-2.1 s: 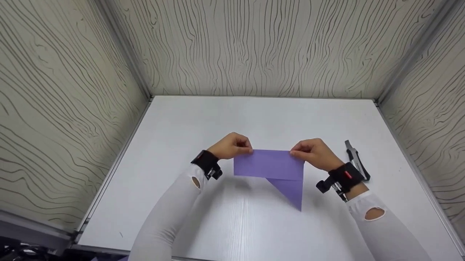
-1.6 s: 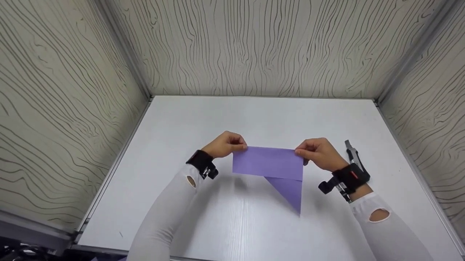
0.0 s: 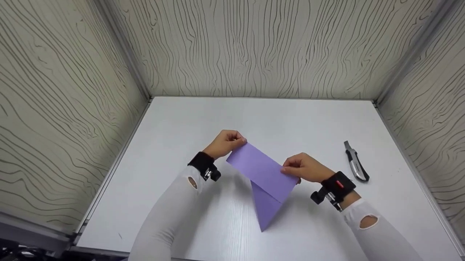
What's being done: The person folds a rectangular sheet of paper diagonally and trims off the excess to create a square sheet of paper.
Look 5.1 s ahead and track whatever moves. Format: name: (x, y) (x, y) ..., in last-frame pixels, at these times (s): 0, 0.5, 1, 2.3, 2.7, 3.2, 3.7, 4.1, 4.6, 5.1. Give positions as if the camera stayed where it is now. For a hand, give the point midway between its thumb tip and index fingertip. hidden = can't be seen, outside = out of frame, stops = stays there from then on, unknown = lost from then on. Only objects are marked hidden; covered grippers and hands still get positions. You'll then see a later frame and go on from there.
folded purple paper sheet: (265, 178) (268, 171) (276, 169) (276, 162) (275, 161) (273, 159) (270, 157) (269, 155) (265, 156) (263, 157)
black and silver utility knife: (356, 162) (356, 162) (356, 162) (353, 157) (354, 156) (333, 150) (301, 164) (292, 175) (294, 173) (299, 170)
left hand: (250, 149) (251, 142) (270, 185) (271, 189) (270, 191) (269, 189) (269, 186) (268, 185) (264, 184) (263, 185)
right hand: (289, 180) (290, 174) (299, 174) (346, 161) (357, 169) (338, 161) (307, 175) (300, 187) (304, 186) (309, 183)

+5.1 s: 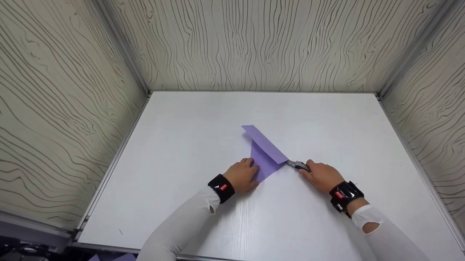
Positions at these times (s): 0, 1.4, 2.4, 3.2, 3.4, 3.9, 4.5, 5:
black and silver utility knife: (300, 166) (300, 167) (295, 171) (296, 171) (294, 172) stops
left hand: (263, 181) (276, 176) (271, 179) (271, 180) (271, 180) (271, 181) (270, 182) (271, 174)
right hand: (310, 178) (309, 179) (304, 183) (305, 183) (303, 184) stops

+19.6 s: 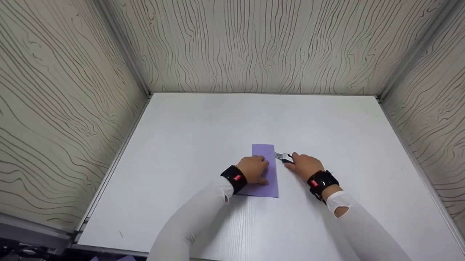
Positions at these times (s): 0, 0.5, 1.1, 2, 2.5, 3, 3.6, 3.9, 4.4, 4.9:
black and silver utility knife: (287, 158) (287, 159) (285, 159) (287, 159) (287, 158) (286, 156) (287, 155) (288, 155) (301, 154) (331, 150)
right hand: (296, 170) (295, 171) (294, 170) (295, 170) (294, 169) (294, 168) (295, 167) (296, 167) (309, 164) (339, 162)

